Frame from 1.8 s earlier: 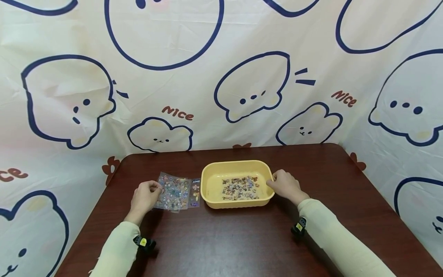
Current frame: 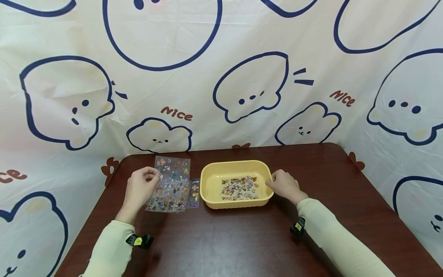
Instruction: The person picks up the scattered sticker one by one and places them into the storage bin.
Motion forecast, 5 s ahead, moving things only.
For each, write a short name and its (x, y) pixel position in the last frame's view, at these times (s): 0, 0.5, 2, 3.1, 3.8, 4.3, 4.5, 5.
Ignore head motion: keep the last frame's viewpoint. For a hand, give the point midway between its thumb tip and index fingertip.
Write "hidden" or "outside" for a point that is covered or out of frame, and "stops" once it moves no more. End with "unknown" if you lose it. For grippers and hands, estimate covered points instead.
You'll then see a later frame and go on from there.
clear sticker sheet with small cartoon figures: (172, 175) (175, 173) (201, 171) (214, 181) (218, 182) (222, 184) stops
left hand: (154, 174) (158, 171) (184, 172) (200, 178) (204, 178) stops

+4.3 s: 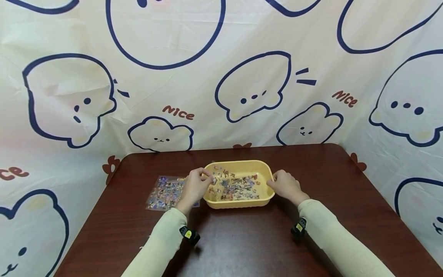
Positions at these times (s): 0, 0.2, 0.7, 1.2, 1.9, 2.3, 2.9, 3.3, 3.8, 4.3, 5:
clear sticker sheet with small cartoon figures: (223, 183) (224, 183) (224, 180) (230, 187) (239, 188) stops
left hand: (208, 177) (209, 177) (208, 175) (210, 177) (202, 176) (197, 176) (189, 173) (181, 174) (172, 178) (160, 186) (161, 195)

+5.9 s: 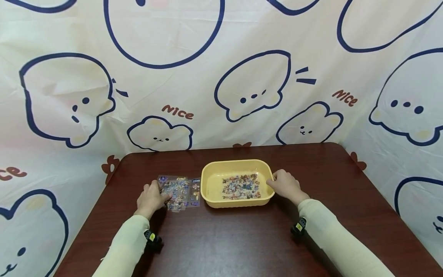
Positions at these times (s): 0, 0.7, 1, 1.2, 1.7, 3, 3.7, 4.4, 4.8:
clear sticker sheet with brown cartoon figures: (172, 192) (173, 192) (174, 192) (174, 191) (172, 188) (173, 178) (173, 174) (176, 168) (180, 167)
left hand: (161, 193) (158, 185) (159, 189) (160, 190) (159, 186) (160, 179) (161, 175) (162, 170) (166, 168)

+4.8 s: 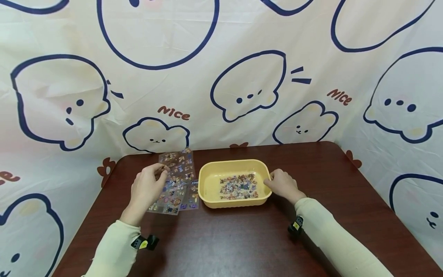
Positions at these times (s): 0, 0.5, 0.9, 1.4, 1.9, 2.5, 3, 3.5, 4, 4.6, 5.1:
clear sticker sheet with brown cartoon figures: (176, 168) (188, 167) (199, 169) (209, 173) (214, 174) (218, 177) (220, 182) (226, 187) (236, 188) stops
left hand: (163, 170) (175, 170) (186, 173) (196, 174) (202, 174) (208, 179) (210, 180) (208, 181) (207, 178) (202, 175) (197, 175)

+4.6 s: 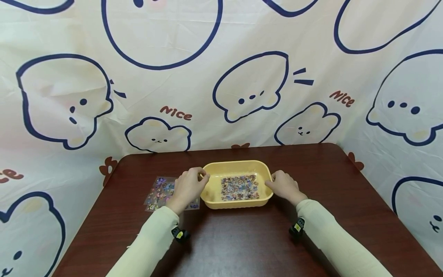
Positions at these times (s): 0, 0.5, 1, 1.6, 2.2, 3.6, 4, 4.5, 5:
left hand: (204, 176) (198, 175) (191, 175) (182, 178) (173, 179) (154, 191) (157, 196) stops

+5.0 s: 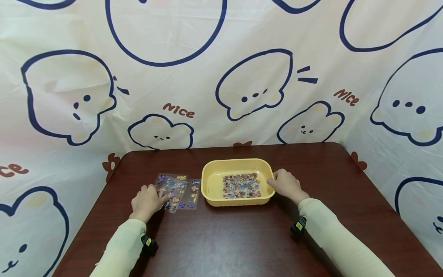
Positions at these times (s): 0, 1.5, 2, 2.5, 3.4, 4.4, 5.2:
clear sticker sheet with purple and pink figures: (169, 192) (171, 192) (172, 195) (174, 195) (176, 190) (174, 175) (183, 170)
left hand: (157, 196) (157, 187) (155, 186) (156, 186) (161, 188) (157, 178) (166, 174)

